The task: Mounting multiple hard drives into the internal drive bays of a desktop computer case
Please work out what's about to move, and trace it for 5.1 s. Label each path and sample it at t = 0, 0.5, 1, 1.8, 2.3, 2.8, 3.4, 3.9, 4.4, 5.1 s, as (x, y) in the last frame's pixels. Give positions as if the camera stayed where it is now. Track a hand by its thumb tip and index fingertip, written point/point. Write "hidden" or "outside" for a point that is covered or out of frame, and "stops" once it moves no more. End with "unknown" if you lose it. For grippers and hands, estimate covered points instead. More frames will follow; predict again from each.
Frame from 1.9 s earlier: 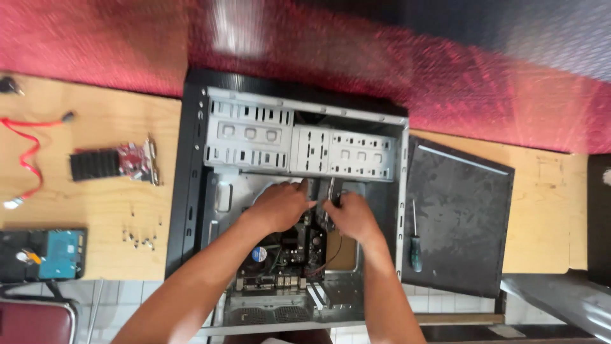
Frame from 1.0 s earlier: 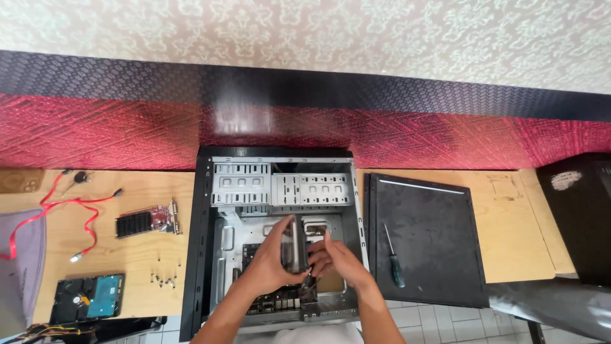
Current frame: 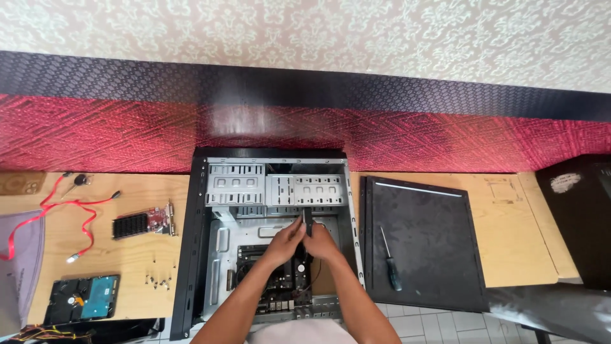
3.5-inch hard drive: (83, 298) (83, 298) (83, 298) (83, 298) (83, 298) (83, 298) (83, 298) (85, 297) (86, 300) (273, 219)
left hand: (305, 224)/(302, 215) (315, 234)/(300, 210) (316, 231)/(289, 210) (319, 234)/(297, 214) (318, 229)/(294, 211) (319, 231)/(294, 211) (153, 271)/(158, 265) (105, 295)/(97, 322) (65, 319)/(66, 330) (242, 236)/(244, 231)
right hand: (302, 231)/(302, 227) (303, 215)/(304, 214) (301, 214)/(304, 230) (302, 218)/(306, 231) (301, 211)/(304, 225) (301, 211)/(305, 224) (304, 236)/(315, 237) (303, 241)/(312, 241) (306, 243)/(315, 243) (329, 219)/(307, 237)

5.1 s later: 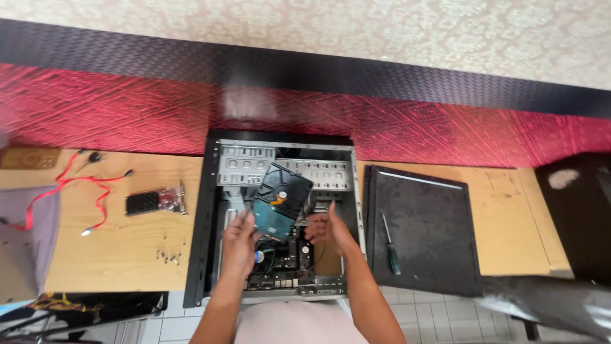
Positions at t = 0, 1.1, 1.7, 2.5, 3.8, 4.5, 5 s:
3.5-inch hard drive: (279, 201) (312, 203) (296, 210) (293, 232) (293, 217) (283, 197) (285, 198)
left hand: (249, 216)/(250, 212) (266, 196)/(291, 200) (290, 202)/(276, 205) (285, 205)/(308, 235) (274, 192)/(294, 195) (264, 177)/(288, 184) (261, 180)/(287, 184)
right hand: (331, 203)/(309, 220) (341, 189)/(317, 188) (312, 200)/(311, 197) (326, 197)/(304, 202) (319, 190)/(314, 206) (313, 184)/(304, 191) (315, 189)/(308, 199)

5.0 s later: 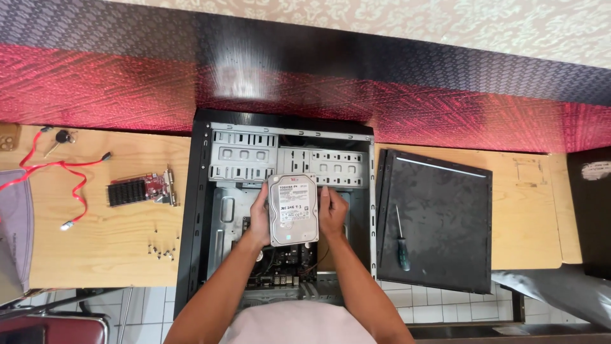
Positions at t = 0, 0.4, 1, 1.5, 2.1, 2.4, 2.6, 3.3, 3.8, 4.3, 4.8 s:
3.5-inch hard drive: hidden hidden hidden hidden hidden (320, 199) (321, 197) (321, 208) (327, 212) (325, 202) (327, 201)
3.5-inch hard drive: (293, 209) (296, 213) (296, 211) (295, 210) (295, 211) (279, 198) (272, 192) (270, 187) (254, 183) (273, 202) (278, 203)
left hand: (265, 183)/(295, 185) (272, 185)/(300, 185) (270, 185)/(297, 185) (272, 184)/(297, 186) (278, 184)/(300, 187) (257, 178)/(277, 177) (247, 176)/(267, 172) (243, 171)/(264, 168) (218, 169)/(245, 163) (238, 176)/(267, 171) (244, 174)/(272, 173)
right hand: (326, 190)/(318, 199) (329, 194)/(321, 209) (331, 193)/(323, 211) (329, 192)/(322, 211) (329, 192)/(324, 211) (328, 189)/(328, 203) (310, 195)/(325, 196) (323, 222)/(330, 236) (344, 222)/(346, 222) (340, 221)/(334, 212) (345, 217)/(331, 203)

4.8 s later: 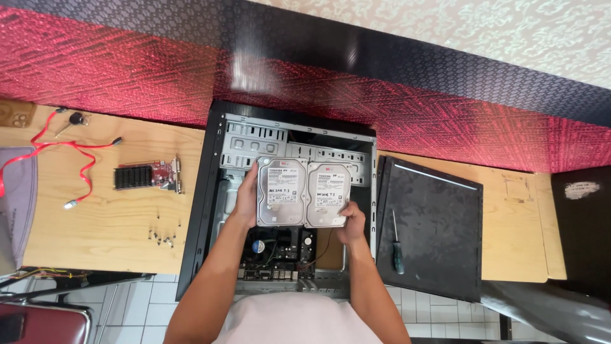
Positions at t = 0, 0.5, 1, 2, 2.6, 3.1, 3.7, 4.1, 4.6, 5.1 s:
3.5-inch hard drive: (327, 195) (324, 193) (323, 194) (321, 194) (322, 192) (324, 192) (325, 190) (320, 219) (323, 225) (329, 208)
left hand: (252, 161)/(277, 163) (244, 164)/(263, 166) (247, 165)/(262, 166) (247, 167)/(259, 167) (260, 172)/(272, 173) (257, 172)/(269, 175) (264, 169)/(278, 173) (266, 173)/(280, 175) (265, 178)/(279, 179) (265, 179)/(278, 180)
right hand: (344, 211)/(331, 197) (341, 207)/(328, 196) (340, 207)/(327, 195) (339, 208)/(330, 200) (338, 206)/(327, 194) (340, 206)/(327, 192) (340, 205)/(329, 195) (326, 235)/(330, 243) (334, 239)/(339, 245) (331, 225)/(338, 237)

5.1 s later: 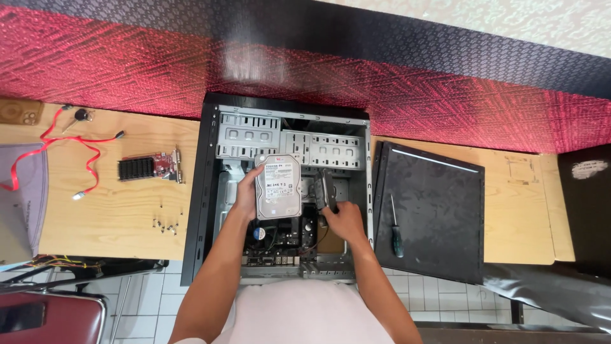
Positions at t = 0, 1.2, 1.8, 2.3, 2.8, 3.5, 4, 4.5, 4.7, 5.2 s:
3.5-inch hard drive: (326, 193) (320, 187) (319, 188) (317, 203) (322, 193) (325, 190) (324, 188) (324, 187) (321, 183) (326, 191)
3.5-inch hard drive: (279, 186) (280, 178) (279, 176) (274, 172) stops
left hand: (260, 166)/(275, 167) (282, 169)/(273, 186) (282, 168)/(268, 185) (275, 161)/(263, 179) (273, 155)/(263, 173) (267, 156)/(256, 174) (269, 157)/(259, 175) (270, 157)/(260, 176) stops
right hand: (328, 210)/(334, 221) (315, 198)/(320, 213) (313, 199)/(318, 209) (326, 214)/(321, 205) (329, 214)/(328, 209) (323, 204)/(333, 202) (323, 201)/(334, 197) (322, 198)/(333, 195) (318, 193)/(330, 192) (331, 204)/(342, 199)

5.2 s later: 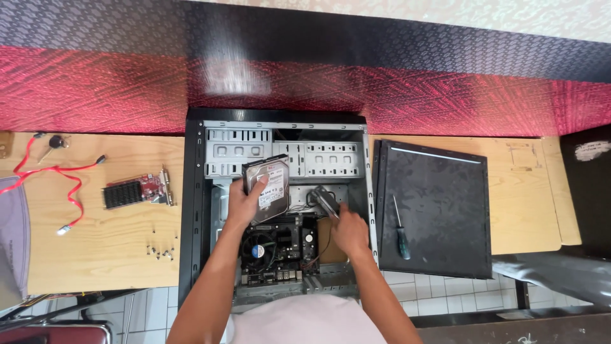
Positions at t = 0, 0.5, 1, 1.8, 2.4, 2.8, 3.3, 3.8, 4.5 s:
3.5-inch hard drive: (325, 204) (333, 200) (336, 190) stops
3.5-inch hard drive: (267, 189) (267, 189) (269, 189) (273, 193) (305, 207) (323, 202) (304, 205) (304, 209) (316, 202)
left hand: (268, 179)/(259, 197) (269, 177)/(260, 197) (271, 178)/(262, 197) (276, 181)/(266, 201) (299, 222)/(312, 195) (290, 217)/(308, 191) (292, 205)/(297, 180) (302, 195)/(298, 185) (278, 186)/(289, 188)
right hand: (331, 217)/(342, 210) (331, 213)/(345, 210) (328, 192)/(340, 189) (324, 192)/(339, 191) (329, 203)/(314, 203) (332, 204)/(313, 222) (298, 221)/(317, 210) (299, 227)/(306, 204) (314, 218)/(324, 202)

